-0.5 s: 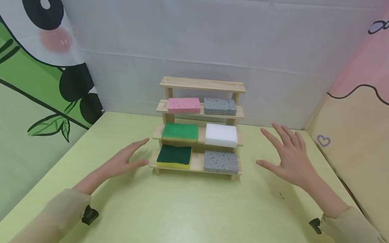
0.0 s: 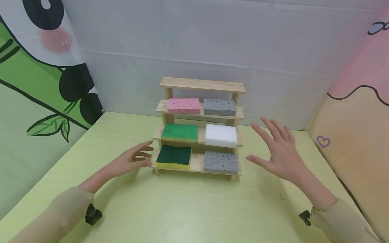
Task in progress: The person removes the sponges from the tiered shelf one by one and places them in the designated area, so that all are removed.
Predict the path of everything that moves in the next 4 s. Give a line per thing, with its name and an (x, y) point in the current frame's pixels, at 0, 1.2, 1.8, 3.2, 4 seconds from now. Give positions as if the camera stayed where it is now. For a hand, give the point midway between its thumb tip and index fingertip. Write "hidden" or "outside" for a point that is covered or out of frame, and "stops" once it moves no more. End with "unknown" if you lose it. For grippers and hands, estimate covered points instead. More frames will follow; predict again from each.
right hand: (244, 141) (208, 113) (186, 102) (184, 104) (185, 100)

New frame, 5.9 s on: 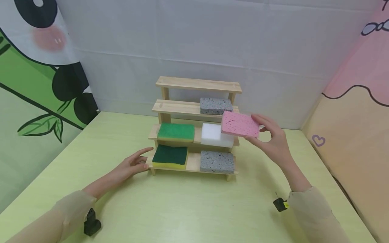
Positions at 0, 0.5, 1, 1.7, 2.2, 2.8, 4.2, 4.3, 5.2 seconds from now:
pink sponge: (240, 125) (259, 131) (258, 136) (252, 145) (250, 148) (250, 148) (249, 144) stops
right hand: (243, 127) (261, 134) (260, 137) (253, 145) (249, 148) (252, 147) (258, 130) (257, 124) (231, 102)

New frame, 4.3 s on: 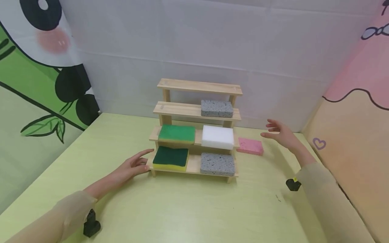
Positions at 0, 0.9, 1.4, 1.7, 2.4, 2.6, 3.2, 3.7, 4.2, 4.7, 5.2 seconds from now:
gray speckled sponge: (217, 109) (217, 109) (217, 109) (217, 109) (215, 108) (215, 109) (217, 109) (229, 111) (244, 112) (265, 117) (278, 130)
right hand: (258, 126) (232, 104) (221, 106) (220, 107) (219, 109) (219, 109) (221, 110) (232, 111) (247, 114) (268, 118) (281, 130)

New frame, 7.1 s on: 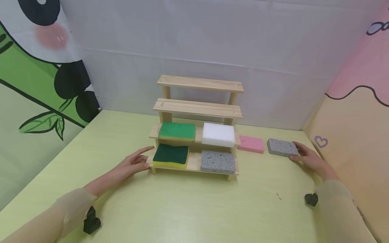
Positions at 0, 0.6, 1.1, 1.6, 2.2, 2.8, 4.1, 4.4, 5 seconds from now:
right hand: (284, 149) (284, 149) (284, 149) (286, 148) (272, 127) (240, 119) (184, 127) (182, 128) (183, 131)

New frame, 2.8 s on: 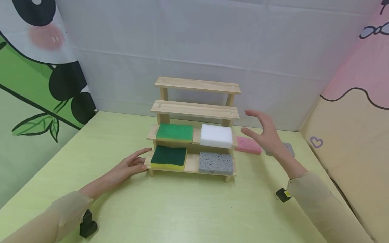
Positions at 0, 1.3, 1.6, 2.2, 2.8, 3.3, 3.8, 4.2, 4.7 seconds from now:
bright green and yellow sponge: (174, 133) (174, 133) (174, 133) (175, 133) (174, 130) (173, 126) (180, 129) (191, 137) (215, 144)
right hand: (238, 120) (182, 128) (180, 129) (180, 132) (180, 130) (180, 128) (188, 131) (200, 139) (225, 148)

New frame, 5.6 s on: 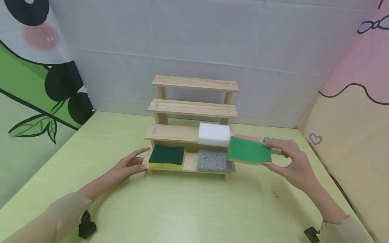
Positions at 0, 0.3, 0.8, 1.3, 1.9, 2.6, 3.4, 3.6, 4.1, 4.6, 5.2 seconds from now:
bright green and yellow sponge: (249, 151) (255, 148) (257, 147) (253, 151) (263, 150) (254, 159) (251, 161) stops
right hand: (259, 155) (264, 153) (265, 152) (261, 154) (270, 154) (258, 159) (255, 162) (254, 162) (254, 162) (255, 162) (249, 148)

